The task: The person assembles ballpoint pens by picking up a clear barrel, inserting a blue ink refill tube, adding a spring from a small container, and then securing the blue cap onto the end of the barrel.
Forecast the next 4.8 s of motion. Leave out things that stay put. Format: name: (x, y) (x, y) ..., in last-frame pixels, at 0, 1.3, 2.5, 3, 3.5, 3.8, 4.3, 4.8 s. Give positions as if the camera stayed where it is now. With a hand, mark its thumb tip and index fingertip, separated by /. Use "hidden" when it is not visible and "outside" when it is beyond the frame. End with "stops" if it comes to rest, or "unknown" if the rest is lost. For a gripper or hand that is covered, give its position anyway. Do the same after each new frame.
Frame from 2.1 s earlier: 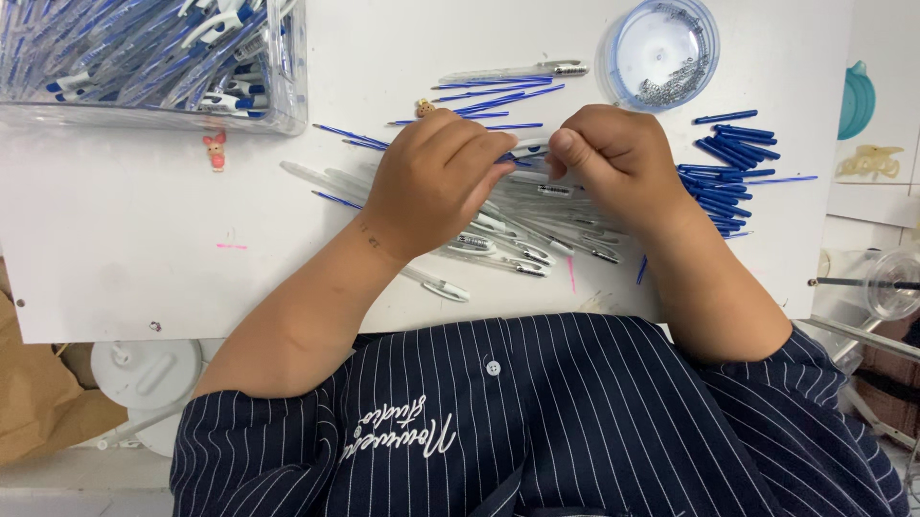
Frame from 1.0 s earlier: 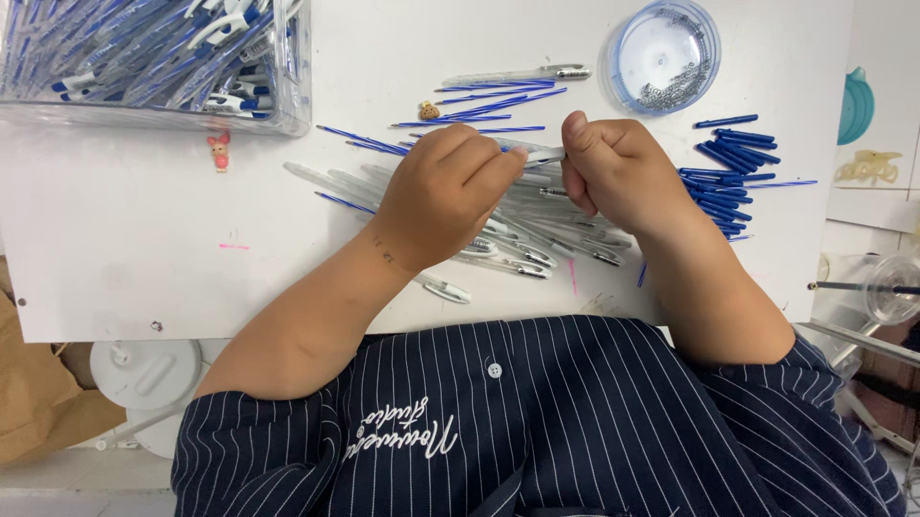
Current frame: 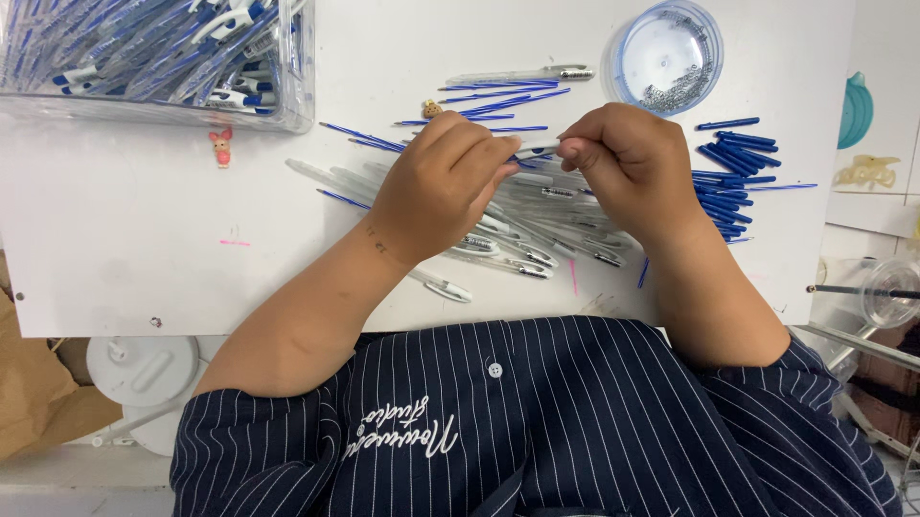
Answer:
clear pen barrel with white clip: hidden hidden hidden (514, 158) (518, 153) (518, 144) stops
left hand: (513, 159)/(513, 151) (433, 88)/(423, 88) (479, 176)/(482, 170) (482, 163)/(481, 162) (490, 162)/(491, 155) (483, 151)/(496, 145) (486, 153)/(497, 146) (491, 153)/(497, 148)
right hand: (566, 140)/(564, 151) (781, 26)/(778, 10) (655, 82)/(651, 71) (658, 91)/(662, 84) (706, 43)/(695, 42) (680, 72)/(675, 46) (587, 139)/(583, 136) (587, 114)/(573, 117)

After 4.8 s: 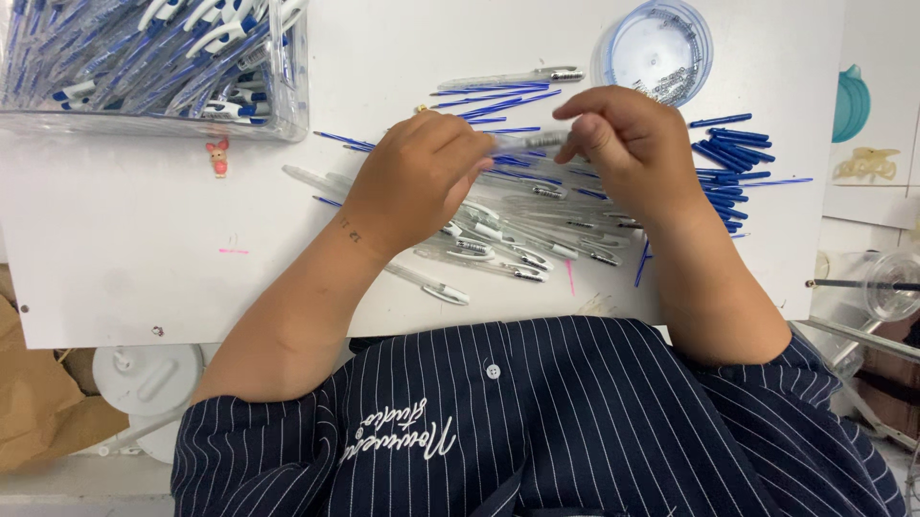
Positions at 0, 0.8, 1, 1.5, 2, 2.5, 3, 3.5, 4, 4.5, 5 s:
clear pen barrel with white clip: (510, 142) (493, 104) (493, 104) (491, 103) (490, 105) (497, 124) (497, 118) (497, 118) (499, 127) (507, 140) (508, 139)
thin blue ink refill: (496, 131) (496, 131) (496, 131) (504, 124) (652, 60) (629, 75) (641, 73) (484, 125) (483, 135) (496, 144) (491, 144)
small metal spring: (642, 151) (642, 151) (642, 151) (642, 151) (642, 151) (642, 151) (642, 151) (642, 151) (629, 143) (599, 118) (573, 96)
left hand: (482, 155)/(488, 149) (467, 126)/(467, 116) (467, 126)/(469, 116) (464, 127)/(465, 117) (463, 127)/(465, 116) (474, 139)/(477, 129) (469, 136)/(473, 126) (465, 133)/(469, 126) (474, 142)/(473, 135) (482, 148)/(484, 142) (486, 150)/(487, 140)
right hand: (576, 114)/(563, 117) (550, 121)/(542, 121) (553, 120)/(546, 121) (563, 117)/(559, 112) (759, 36)/(749, 42) (729, 41)/(721, 46) (745, 37)/(737, 44) (662, 145)/(658, 145) (653, 147)/(654, 149) (629, 113)/(630, 90) (647, 97)/(662, 78)

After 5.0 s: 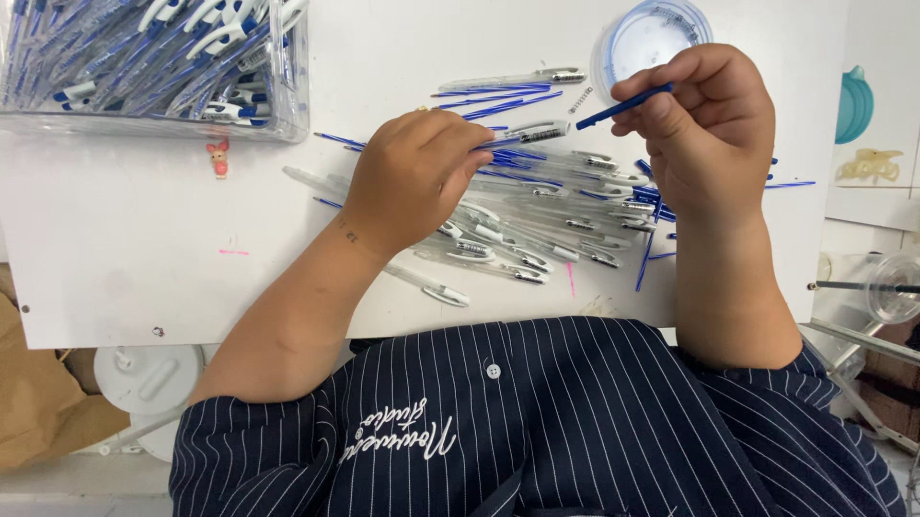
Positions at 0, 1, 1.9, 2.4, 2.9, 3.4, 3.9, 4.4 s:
clear pen barrel with white clip: (509, 138) (512, 137) (515, 155) (233, 11) hidden hidden hidden hidden
dark blue pen cap: (624, 106) (594, 115) hidden hidden hidden hidden hidden hidden
clear pen barrel with white clip: hidden hidden hidden hidden hidden (462, 222) (504, 128) (514, 139)
left hand: (487, 150)/(488, 140) (487, 152)/(484, 144) (486, 165)/(491, 164) (217, 33)/(217, 19) (342, 133)/(353, 120) (441, 223)/(447, 207) (496, 139)/(506, 110) (506, 151)/(510, 117)
right hand: (649, 96)/(665, 77) (598, 116)/(603, 105) (580, 113)/(568, 176) (816, 22)/(786, 32) (725, 109)/(725, 93) (682, 136)/(687, 121) (638, 77)/(642, 62) (581, 99)/(583, 102)

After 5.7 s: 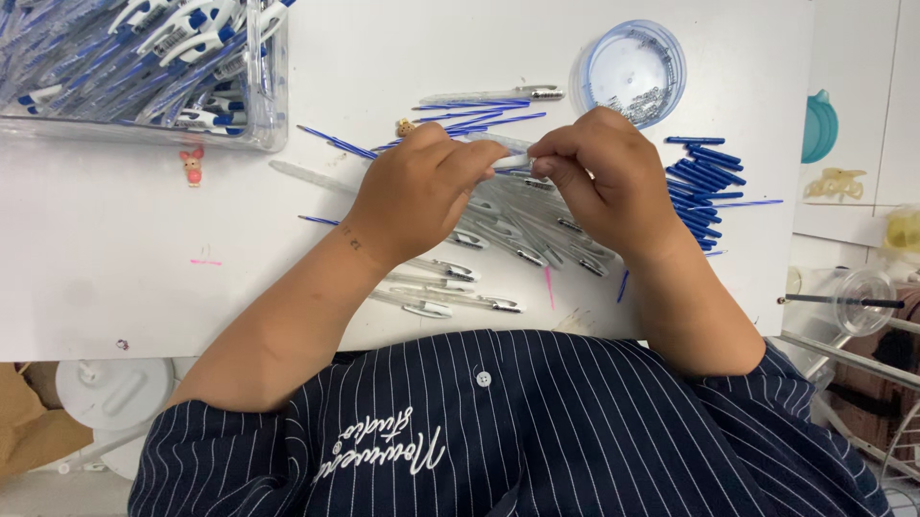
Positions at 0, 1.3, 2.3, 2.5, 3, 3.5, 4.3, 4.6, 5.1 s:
clear pen barrel with white clip: (502, 164) (447, 92) (478, 110) (444, 86) (481, 126) (488, 133) (497, 142) (501, 147) (513, 156)
thin blue ink refill: hidden (546, 100) (511, 100) hidden hidden hidden hidden hidden hidden
dark blue pen cap: hidden hidden hidden hidden hidden (648, 169) (579, 129) (580, 129) hidden
left hand: (483, 169)/(500, 156) (427, 111)/(446, 89) (440, 136)/(466, 111) (422, 108)/(427, 93) (461, 137)/(462, 126) (473, 143)/(468, 127) (476, 156)/(483, 134) (477, 165)/(492, 142) (479, 177)/(504, 147)
right hand: (535, 155)/(535, 154) (638, 89)/(628, 86) (638, 92)/(629, 55) (712, 62)/(717, 63) (645, 237)/(644, 244) (659, 181)/(658, 161) (606, 122)/(618, 114) (595, 127)/(603, 117) (561, 133)/(550, 153)

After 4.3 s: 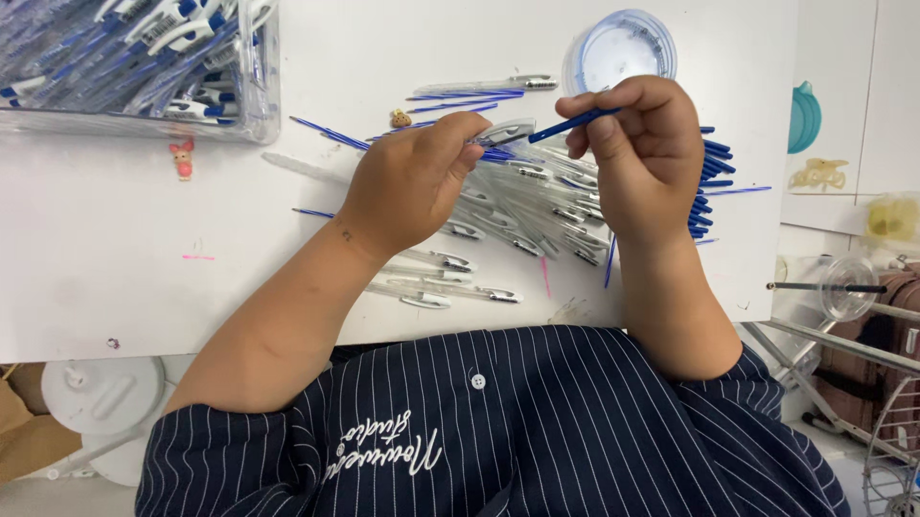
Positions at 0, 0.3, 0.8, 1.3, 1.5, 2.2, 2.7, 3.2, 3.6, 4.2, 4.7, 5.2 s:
clear pen barrel with white clip: (492, 136) (496, 142) (508, 151) (468, 99) (232, 10) hidden hidden hidden hidden hidden hidden hidden
clear pen barrel with white clip: hidden hidden hidden hidden (337, 185) (371, 189) (477, 93) (485, 136) (501, 148) (468, 114) (476, 121) (465, 110)
left hand: (472, 151)/(478, 129) (472, 160)/(487, 136) (475, 172)/(499, 141) (415, 116)/(448, 98) (209, 70)/(207, 19) (336, 187)/(361, 184) (425, 116)/(453, 97) (466, 156)/(479, 127) (478, 171)/(492, 145) (451, 137)/(456, 118) (456, 138)/(460, 121) (450, 134)/(455, 116)
right hand: (600, 115)/(611, 107) (588, 121)/(596, 111) (555, 127)/(544, 147) (629, 103)/(584, 112) (670, 72)/(627, 87) (655, 77)/(647, 78) (617, 86)/(612, 82) (587, 104)/(580, 82) (562, 140)/(566, 126) (548, 130)/(543, 117) (503, 140)/(500, 146) (610, 107)/(605, 110)

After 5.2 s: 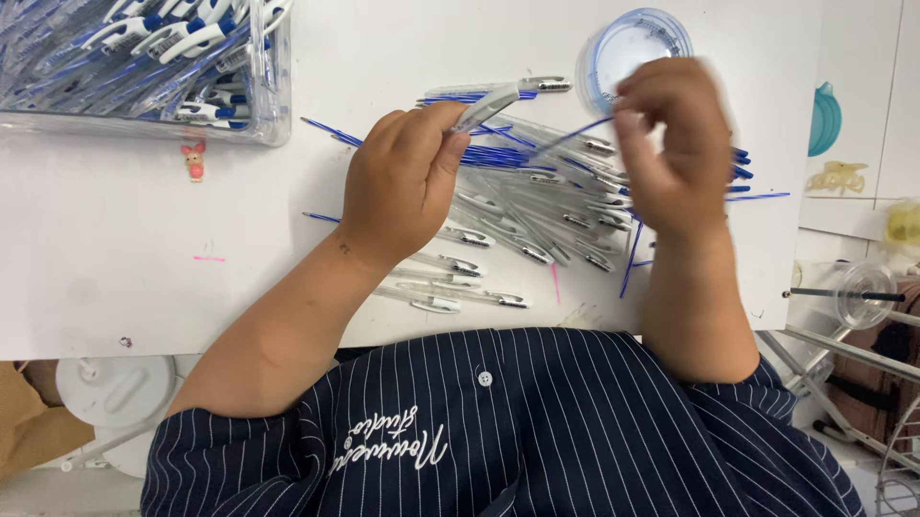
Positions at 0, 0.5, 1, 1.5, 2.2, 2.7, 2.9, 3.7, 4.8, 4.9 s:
clear pen barrel with white clip: (476, 113) (502, 148) (504, 147) (504, 147) (516, 156) (518, 175) (515, 176) (507, 156) hidden hidden
thin blue ink refill: (572, 135) (667, 110) (486, 154) (489, 155) hidden hidden hidden hidden hidden hidden
dark blue pen cap: hidden hidden hidden hidden (597, 154) (552, 173) (548, 176) (559, 144) hidden hidden
left hand: (460, 137)/(465, 118) (486, 165)/(496, 140) (484, 162)/(494, 137) (481, 160)/(487, 147) (492, 172)/(503, 147) (499, 185)/(510, 161) (495, 184)/(505, 165) (490, 172)/(497, 148) (138, 39)/(139, 38) (158, 54)/(171, 48)
right hand: (626, 110)/(620, 114) (785, 82)/(775, 78) (632, 140)/(630, 137) (649, 147)/(646, 149) (568, 157)/(573, 153) (550, 159)/(549, 155) (559, 154)/(545, 135) (558, 142)/(548, 134) (620, 96)/(610, 82) (618, 100)/(608, 86)

